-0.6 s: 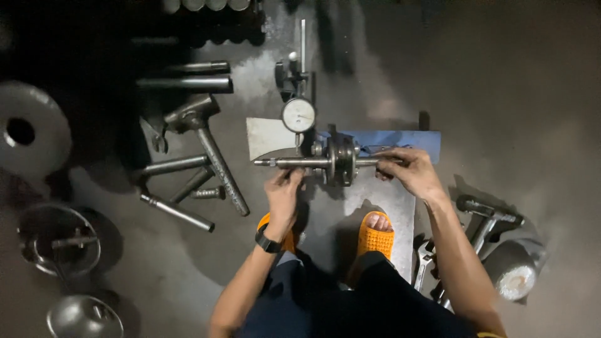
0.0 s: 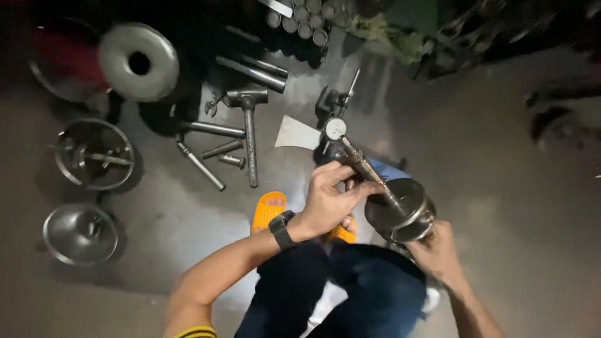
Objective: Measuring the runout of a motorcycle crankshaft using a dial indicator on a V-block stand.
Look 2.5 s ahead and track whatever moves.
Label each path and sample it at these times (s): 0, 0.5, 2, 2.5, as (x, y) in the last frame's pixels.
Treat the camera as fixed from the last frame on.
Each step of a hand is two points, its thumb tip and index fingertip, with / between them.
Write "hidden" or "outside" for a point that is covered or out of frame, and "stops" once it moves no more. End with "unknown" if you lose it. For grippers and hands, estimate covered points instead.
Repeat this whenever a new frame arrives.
steel motorcycle crankshaft with connecting rod: (399, 208) outside hidden hidden
left hand: (380, 189)/(369, 187) outside unknown
right hand: (400, 235)/(416, 248) outside unknown

